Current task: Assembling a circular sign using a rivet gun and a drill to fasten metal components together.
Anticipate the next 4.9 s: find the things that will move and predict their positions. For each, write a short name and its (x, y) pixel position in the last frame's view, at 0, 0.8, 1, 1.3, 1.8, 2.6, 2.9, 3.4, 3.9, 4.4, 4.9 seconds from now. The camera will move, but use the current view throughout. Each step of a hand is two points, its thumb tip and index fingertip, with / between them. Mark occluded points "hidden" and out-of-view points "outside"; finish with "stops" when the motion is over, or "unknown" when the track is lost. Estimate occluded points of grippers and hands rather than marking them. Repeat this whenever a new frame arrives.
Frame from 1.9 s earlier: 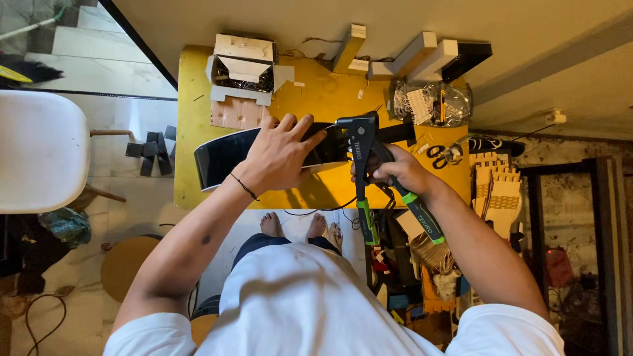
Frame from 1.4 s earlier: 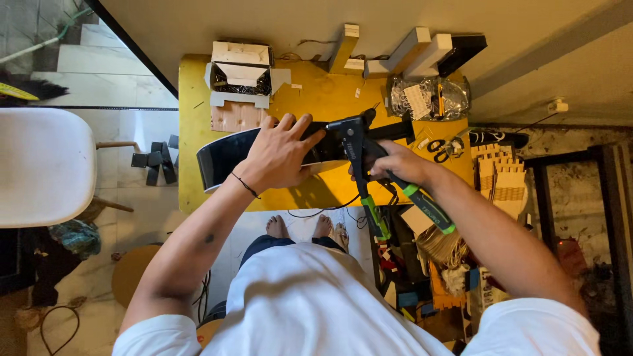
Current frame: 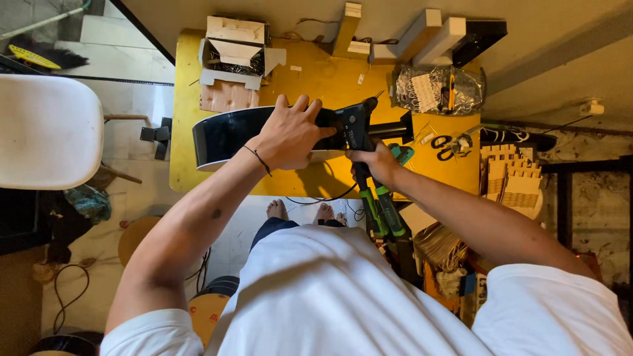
round black sign with mounting arm: (277, 136) (271, 137) (273, 135) (273, 135) (273, 138) (259, 139) (248, 143) (231, 143) (228, 144) (200, 150) (159, 161)
black rivet gun with green handles: (368, 164) (367, 162) (377, 157) (377, 155) (370, 166) (418, 227) (427, 196) (419, 179) stops
left hand: (307, 156)/(331, 132) (303, 155)/(328, 130) (304, 155)/(327, 131) (307, 156)/(334, 130) (308, 154)/(329, 133) (258, 169)/(273, 118) (222, 173)/(230, 121) (201, 175)/(196, 125) (195, 174)/(171, 122) (184, 178)/(144, 129) (234, 143)/(219, 132)
right hand: (349, 154)/(352, 157) (347, 153)/(349, 156) (365, 157)/(357, 147) (368, 162)/(359, 156) (351, 160)/(349, 153) (395, 220)/(402, 212) (418, 184)/(433, 190) (406, 168)/(433, 174) (399, 158)/(422, 151) (262, 143)/(270, 125) (242, 154)/(229, 150)

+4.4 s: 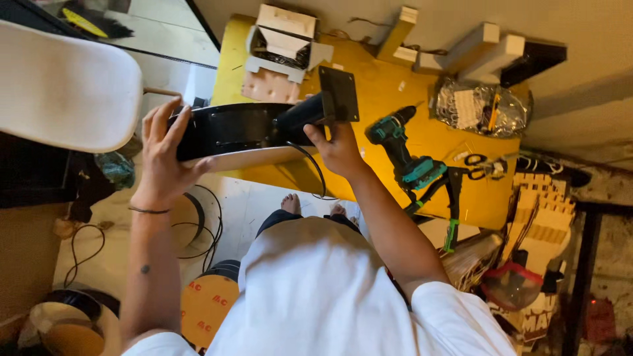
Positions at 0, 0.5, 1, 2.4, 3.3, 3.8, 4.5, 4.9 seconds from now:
round black sign with mounting arm: (242, 133) (205, 139) (237, 199) (287, 154) (309, 148) (310, 147) (313, 132) (310, 137)
teal and black cordless drill: (402, 150) (402, 150) (402, 150) (402, 150) (408, 152) (417, 144) (488, 209) (433, 174)
left hand: (224, 159)/(195, 105) (278, 132)/(267, 118) (244, 150)/(240, 98) (276, 191)/(300, 144) (302, 174)/(324, 143) (308, 175)/(332, 142) (321, 161)/(348, 133) (322, 163)/(350, 136)
right hand: (302, 135)/(312, 119) (285, 143)/(273, 138) (278, 159)/(269, 117) (335, 139)/(338, 118) (379, 153)/(391, 134) (400, 150)/(409, 136) (477, 201)/(476, 208) (419, 193)/(425, 178)

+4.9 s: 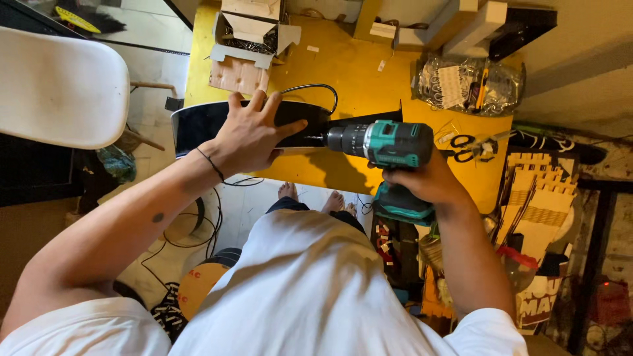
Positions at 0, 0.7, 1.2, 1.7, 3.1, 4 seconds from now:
teal and black cordless drill: (394, 160) (396, 146) (395, 149) (396, 149) (394, 148) (467, 165)
right hand: (380, 180)/(386, 164) (378, 157)/(382, 153) (370, 156)/(381, 154) (369, 151)/(381, 154) (367, 151)/(378, 153) (455, 167)/(468, 147)

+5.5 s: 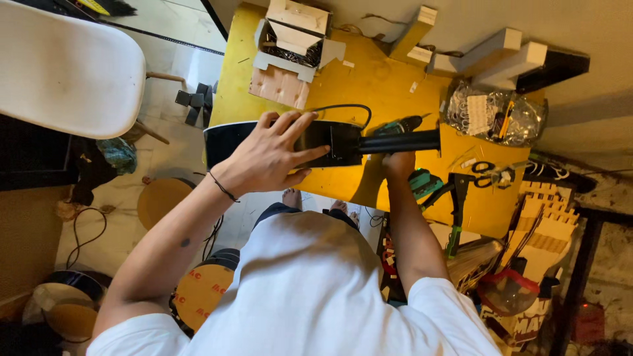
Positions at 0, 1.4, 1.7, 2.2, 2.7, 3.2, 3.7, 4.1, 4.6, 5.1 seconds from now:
round black sign with mounting arm: (292, 144) (255, 138) (251, 136) (250, 137) (264, 147) (290, 143) (304, 139) (307, 143) stops
small silver rivet: hidden hidden hidden hidden hidden (365, 135) (351, 143) (348, 143) (350, 143) (358, 149)
left hand: (308, 169)/(325, 151) (291, 157)/(314, 135) (290, 162)/(308, 137) (292, 163)/(308, 140) (295, 183)/(319, 139) (307, 171)/(341, 135) (310, 168)/(338, 136) (314, 166)/(341, 136) (315, 165)/(341, 136) (317, 168)/(343, 140)
right hand: (389, 157)/(398, 145) (303, 35)/(298, 31) (322, 58)/(330, 62) (317, 51)/(322, 58) (329, 40)/(333, 46) (382, 123)/(380, 129) (363, 139)/(358, 139) (356, 139)/(350, 140) (361, 137)/(355, 139) (357, 157)/(363, 137)

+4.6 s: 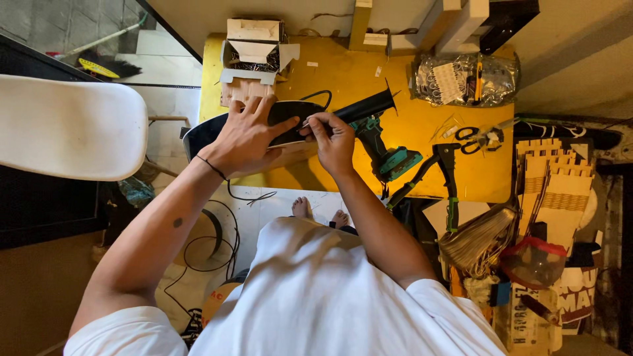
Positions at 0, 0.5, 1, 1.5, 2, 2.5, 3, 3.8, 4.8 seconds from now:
round black sign with mounting arm: (265, 133) (267, 133) (276, 133) (271, 135) (263, 132) (256, 138) stops
black rivet gun with green handles: (441, 172) (441, 172) (437, 175) (451, 175) (428, 217) (372, 186) (350, 167) (342, 167) (351, 164)
right hand: (313, 118)/(308, 121) (308, 135)/(310, 115) (426, 168)/(461, 165) (436, 173)/(468, 164) (418, 222)/(428, 225) (372, 207)/(356, 171) (346, 179)/(333, 157) (340, 181)/(327, 164) (347, 178)/(340, 169)

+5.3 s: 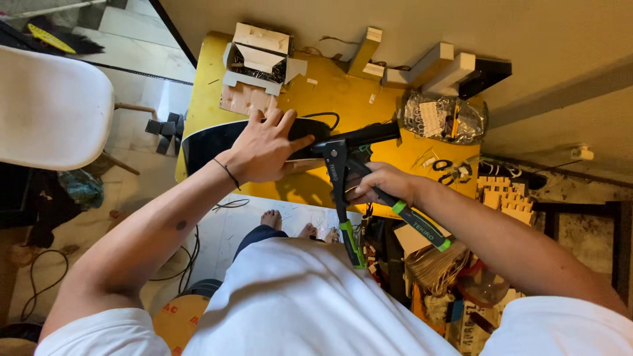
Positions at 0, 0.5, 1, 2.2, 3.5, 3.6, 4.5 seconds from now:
black rivet gun with green handles: (356, 186) (351, 188) (360, 185) (353, 190) (419, 235) (424, 233) (420, 194)
left hand: (293, 168)/(310, 139) (296, 168)/(310, 140) (297, 166)/(312, 139) (295, 166)/(310, 139) (285, 168)/(308, 152) (283, 169)/(304, 153) (265, 173)/(277, 132)
right hand: (356, 192)/(354, 187) (324, 194)/(332, 195) (345, 189)/(346, 181) (331, 185)/(336, 184) (406, 224)/(407, 218) (409, 219)/(415, 219) (405, 183)/(428, 178)

